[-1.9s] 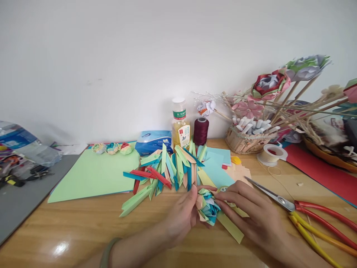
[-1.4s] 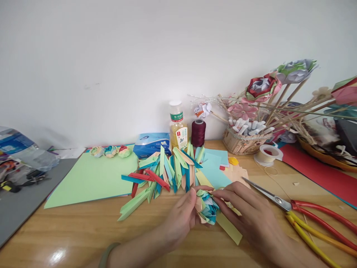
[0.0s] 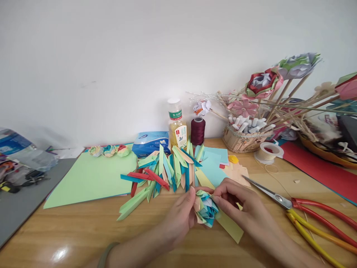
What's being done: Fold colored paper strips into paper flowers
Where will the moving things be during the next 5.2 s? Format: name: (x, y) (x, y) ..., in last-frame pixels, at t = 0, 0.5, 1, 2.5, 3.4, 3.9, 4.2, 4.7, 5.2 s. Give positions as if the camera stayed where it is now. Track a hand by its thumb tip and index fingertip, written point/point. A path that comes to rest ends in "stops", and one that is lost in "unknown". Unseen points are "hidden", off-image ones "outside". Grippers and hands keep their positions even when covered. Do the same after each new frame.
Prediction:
blue, green and peach paper flower: (205, 208) (204, 208) (203, 207) (199, 207) (200, 205) (201, 223) (203, 227) (203, 227) (202, 231)
left hand: (196, 185)/(212, 191) (192, 181)/(210, 190) (191, 181)/(210, 190) (186, 178)/(210, 195) (192, 181)/(207, 185) (190, 185)/(211, 212) (197, 189)/(205, 225) (200, 188)/(209, 222) (199, 190)/(205, 224)
right hand: (213, 194)/(215, 204) (216, 191)/(212, 196) (215, 200)/(211, 206) (211, 190)/(214, 203) (211, 194)/(210, 197) (212, 214)/(207, 217) (211, 211)/(211, 220) (217, 216)/(210, 215) (216, 217)/(207, 219)

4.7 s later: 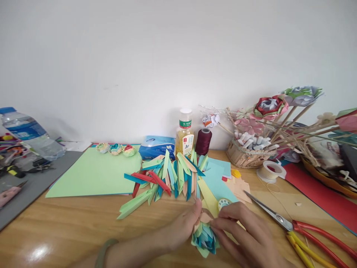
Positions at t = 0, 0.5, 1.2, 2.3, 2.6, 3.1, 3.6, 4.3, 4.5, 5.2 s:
blue, green and peach paper flower: (205, 235) (204, 240) (201, 235) (203, 225) (206, 234) (208, 237) (201, 197) (202, 196) (205, 200) (208, 208)
left hand: (205, 196)/(211, 231) (203, 198)/(206, 233) (197, 188)/(209, 220) (194, 188)/(208, 230) (199, 194)/(205, 237) (202, 196)/(207, 242) (189, 182)/(208, 185) (195, 193)/(200, 185) (196, 202)/(204, 185) (202, 216)/(211, 196)
right hand: (219, 227)/(213, 225) (218, 228)/(210, 228) (214, 226)/(215, 229) (218, 214)/(218, 220) (213, 222)/(211, 227) (210, 212)/(219, 228) (220, 199)/(217, 196) (220, 203)/(216, 201) (220, 204)/(215, 205) (222, 210)/(215, 206)

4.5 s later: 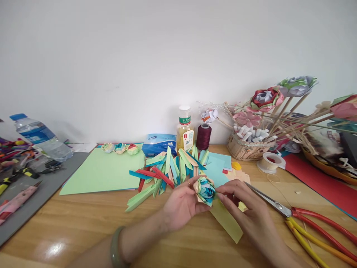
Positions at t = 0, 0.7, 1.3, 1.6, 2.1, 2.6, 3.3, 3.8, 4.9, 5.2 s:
blue, green and peach paper flower: (205, 191) (209, 197) (219, 201) (218, 202) (212, 194) (212, 194) (211, 193) stops
left hand: (198, 192)/(205, 177) (203, 204)/(211, 186) (203, 191)/(212, 191) (204, 193)/(217, 192) (208, 203)/(208, 178) (212, 206)/(208, 180) (213, 207)/(207, 181) (211, 204)/(205, 179) (211, 203)/(204, 179) (211, 202)/(203, 180)
right hand: (219, 193)/(215, 194) (221, 198)/(215, 195) (227, 190)/(222, 194) (226, 191)/(222, 192) (225, 196)/(222, 193) (224, 199)/(222, 201) (217, 196)/(221, 206) (219, 195)/(217, 204) (221, 192)/(215, 198) (221, 193)/(216, 197)

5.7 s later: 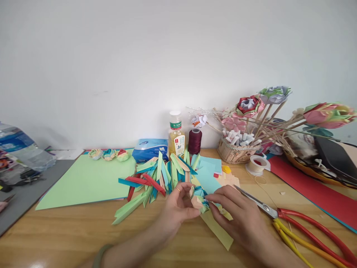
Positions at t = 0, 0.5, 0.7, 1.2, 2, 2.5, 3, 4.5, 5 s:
left hand: (204, 213)/(194, 189) (204, 214)/(194, 191) (204, 213)/(192, 191) (202, 213)/(192, 189) (201, 209)/(190, 186) (201, 209)/(194, 192) (195, 208)/(195, 194) (201, 216)/(197, 190) (204, 216)/(201, 191)
right hand: (213, 202)/(207, 201) (214, 202)/(211, 204) (214, 209)/(207, 203) (218, 212)/(208, 206) (216, 211)/(207, 204) (214, 208)/(205, 210) (206, 207)/(204, 211) (208, 206)/(201, 205) (206, 206)/(201, 208)

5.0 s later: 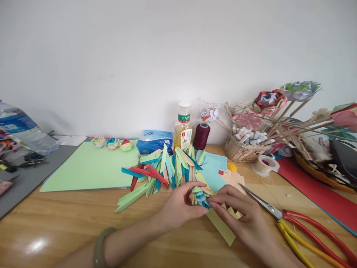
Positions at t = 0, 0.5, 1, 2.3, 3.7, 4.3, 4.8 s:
left hand: (211, 212)/(207, 187) (211, 209)/(207, 187) (210, 207)/(206, 186) (212, 209)/(208, 189) (211, 211)/(205, 189) (211, 210)/(205, 191) (207, 200)/(202, 187)
right hand: (214, 203)/(208, 204) (216, 205)/(208, 200) (212, 200)/(207, 201) (216, 201)/(212, 196) (211, 196)/(212, 204) (214, 189)/(217, 199) (221, 197)/(220, 198)

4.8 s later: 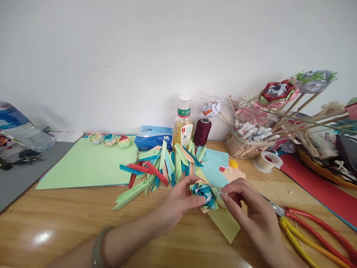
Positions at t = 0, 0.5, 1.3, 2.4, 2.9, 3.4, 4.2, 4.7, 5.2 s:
blue, green and peach paper flower: (205, 196) (204, 198) (206, 198) (206, 203) (206, 203) (203, 200) (204, 198) (200, 201) (204, 206)
left hand: (208, 199)/(202, 185) (215, 210)/(204, 186) (218, 214)/(209, 185) (217, 214)/(211, 191) (216, 215)/(213, 193) (207, 204)/(209, 182) (202, 187)/(204, 186) (190, 177)/(210, 183) (196, 183)/(211, 180)
right hand: (223, 195)/(222, 197) (217, 200)/(211, 198) (216, 195)/(214, 198) (220, 204)/(214, 199) (219, 201)/(213, 203) (212, 196)/(213, 199) (219, 192)/(218, 196) (216, 200)/(209, 195) (217, 203)/(211, 203)

